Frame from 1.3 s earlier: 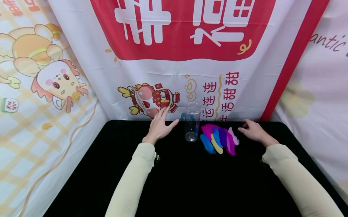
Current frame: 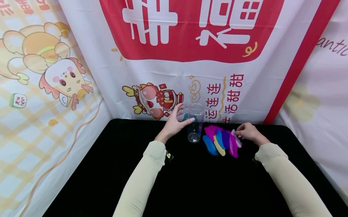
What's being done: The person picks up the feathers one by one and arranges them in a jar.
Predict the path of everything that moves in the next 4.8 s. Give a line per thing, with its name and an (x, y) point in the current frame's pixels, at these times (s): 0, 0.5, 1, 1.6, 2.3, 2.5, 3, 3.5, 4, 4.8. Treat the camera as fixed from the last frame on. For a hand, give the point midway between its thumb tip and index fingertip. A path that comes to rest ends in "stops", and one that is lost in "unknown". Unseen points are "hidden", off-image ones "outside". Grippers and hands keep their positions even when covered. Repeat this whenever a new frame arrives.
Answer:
light pink feather: (237, 139) (237, 139) (237, 139) (237, 138) (239, 135) (240, 134) (240, 131) (238, 126) (237, 123) (234, 117)
left hand: (185, 110) (190, 110) (193, 109) stops
right hand: (232, 132) (231, 133) (232, 134) (233, 132) (235, 129) (235, 128) (236, 125) (235, 120) (235, 117) (232, 111)

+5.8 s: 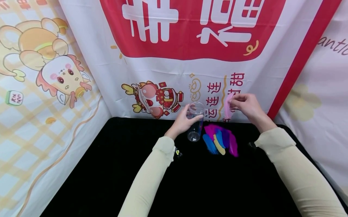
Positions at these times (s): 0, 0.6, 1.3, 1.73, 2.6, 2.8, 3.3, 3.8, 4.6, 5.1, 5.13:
light pink feather: (227, 107) (222, 98) (211, 93) (207, 93) (204, 102) (203, 103) (194, 132) stops
right hand: (226, 100) (220, 93) (210, 87) (206, 88) (203, 97) (203, 99) (199, 102) (201, 103) (211, 109) (217, 111) (218, 111)

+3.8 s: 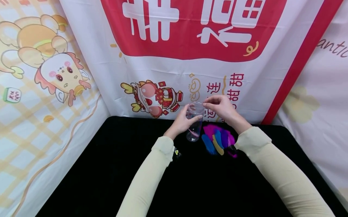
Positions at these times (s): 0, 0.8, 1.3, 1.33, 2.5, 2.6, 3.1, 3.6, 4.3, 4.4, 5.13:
right hand: (200, 103) (210, 109) (217, 111) (217, 111) (226, 121) (227, 122) (230, 127) (232, 131) (231, 136) (231, 136) (228, 137)

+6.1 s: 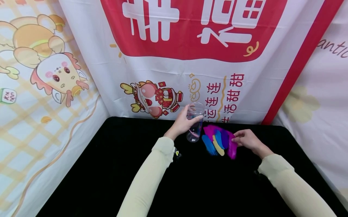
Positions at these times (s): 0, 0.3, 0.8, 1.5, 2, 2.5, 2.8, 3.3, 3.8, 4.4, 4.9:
magenta feather: (232, 147) (232, 145) (231, 142) (228, 134) (226, 128) (225, 122) (225, 119) (225, 111) (224, 105) (219, 97) (213, 96)
right hand: (228, 139) (228, 137) (227, 132) (225, 125) (225, 118) (224, 113) (224, 110) (225, 103) (223, 96) (219, 87) (215, 86)

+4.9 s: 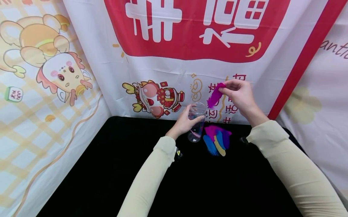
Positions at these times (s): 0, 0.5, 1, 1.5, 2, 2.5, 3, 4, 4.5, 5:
magenta feather: (215, 96) (210, 98) (206, 104) (201, 106) (200, 111) (195, 131) stops
right hand: (217, 87) (212, 90) (208, 97) (201, 99) (196, 102) (197, 102) (200, 101) (208, 109) (210, 116) (211, 125)

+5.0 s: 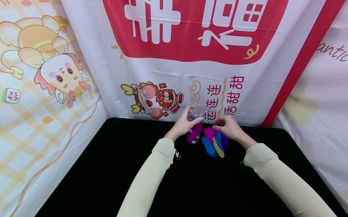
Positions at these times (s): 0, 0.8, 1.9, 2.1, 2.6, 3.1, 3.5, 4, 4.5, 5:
bright blue feather: (209, 146) (209, 146) (209, 146) (209, 146) (208, 147) (206, 147) (207, 146) (208, 142) (210, 135) (212, 132)
right hand: (210, 126) (208, 134) (205, 139) (205, 140) (203, 141) (202, 141) (204, 140) (205, 136) (208, 130) (210, 126)

